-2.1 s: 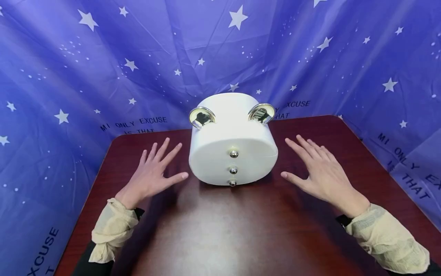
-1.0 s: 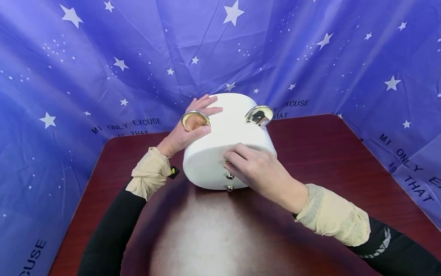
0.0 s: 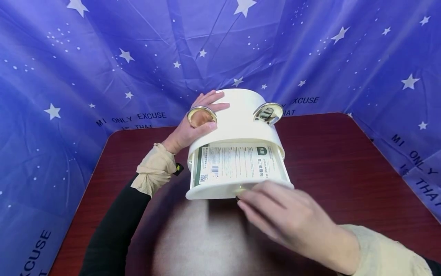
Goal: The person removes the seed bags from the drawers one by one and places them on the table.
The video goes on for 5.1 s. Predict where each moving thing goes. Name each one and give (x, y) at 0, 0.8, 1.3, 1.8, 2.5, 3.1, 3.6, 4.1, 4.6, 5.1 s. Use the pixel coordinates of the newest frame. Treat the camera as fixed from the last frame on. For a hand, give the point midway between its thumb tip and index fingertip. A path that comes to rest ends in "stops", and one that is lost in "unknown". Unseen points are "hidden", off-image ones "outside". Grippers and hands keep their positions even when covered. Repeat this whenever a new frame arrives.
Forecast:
white arched top drawer with gold knob: (237, 189) (243, 193) (243, 193) (243, 193) (243, 193) (243, 193) (243, 193) (240, 192) (237, 167) (236, 154)
white seed packet with green edge: (233, 164) (227, 166) (241, 159) (290, 124) (302, 146) (304, 166) (319, 173) stops
right hand: (248, 197) (244, 170) (249, 156) (304, 126) (317, 154) (299, 174) (303, 143) (257, 170) (250, 153) (251, 144)

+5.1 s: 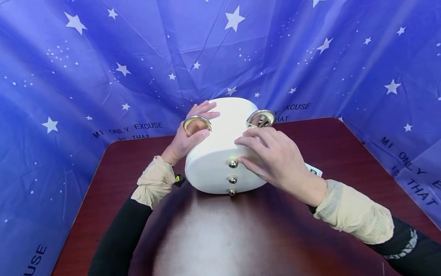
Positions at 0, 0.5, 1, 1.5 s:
white rectangular middle drawer with gold knob: (232, 180) (230, 180) (230, 179) (233, 194)
right hand: (245, 150) (238, 185) (237, 182) (241, 198)

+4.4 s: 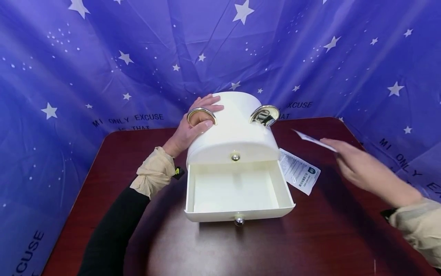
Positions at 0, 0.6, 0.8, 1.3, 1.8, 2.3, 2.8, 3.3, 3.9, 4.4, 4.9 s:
white rectangular middle drawer with gold knob: (238, 215) (238, 215) (238, 215) (238, 215) (238, 206) (235, 176) (234, 171) stops
white curved bottom drawer with gold knob: hidden hidden hidden hidden hidden (234, 185) (234, 185) (234, 185) (234, 184) (238, 214) (239, 225)
white seed packet with barcode and QR code: (317, 142) (306, 166) (306, 166) (313, 169) stops
left hand: (221, 117) (221, 118) (221, 116) (223, 115) (222, 115) (221, 114) (211, 115) unknown
right hand: (335, 148) (309, 174) (308, 176) (290, 176) (273, 175) (267, 152) (266, 147) stops

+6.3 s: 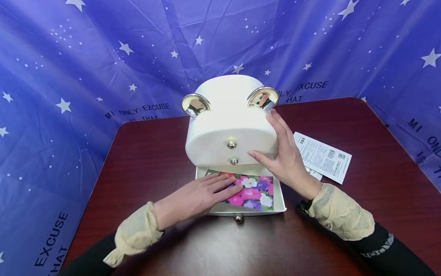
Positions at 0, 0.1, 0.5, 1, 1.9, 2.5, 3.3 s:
white curved bottom drawer with gold knob: (238, 215) (238, 215) (238, 215) (238, 215) (238, 215) (236, 208) (234, 175)
seed packet with colorful flowers: (240, 191) (235, 196) (179, 198) (166, 172) (168, 178) stops
left hand: (233, 191) (224, 196) (174, 200) (165, 179) (198, 189) (200, 182) (203, 167)
right hand: (266, 135) (266, 135) (265, 135) (265, 136) (279, 163) (284, 176) (282, 158)

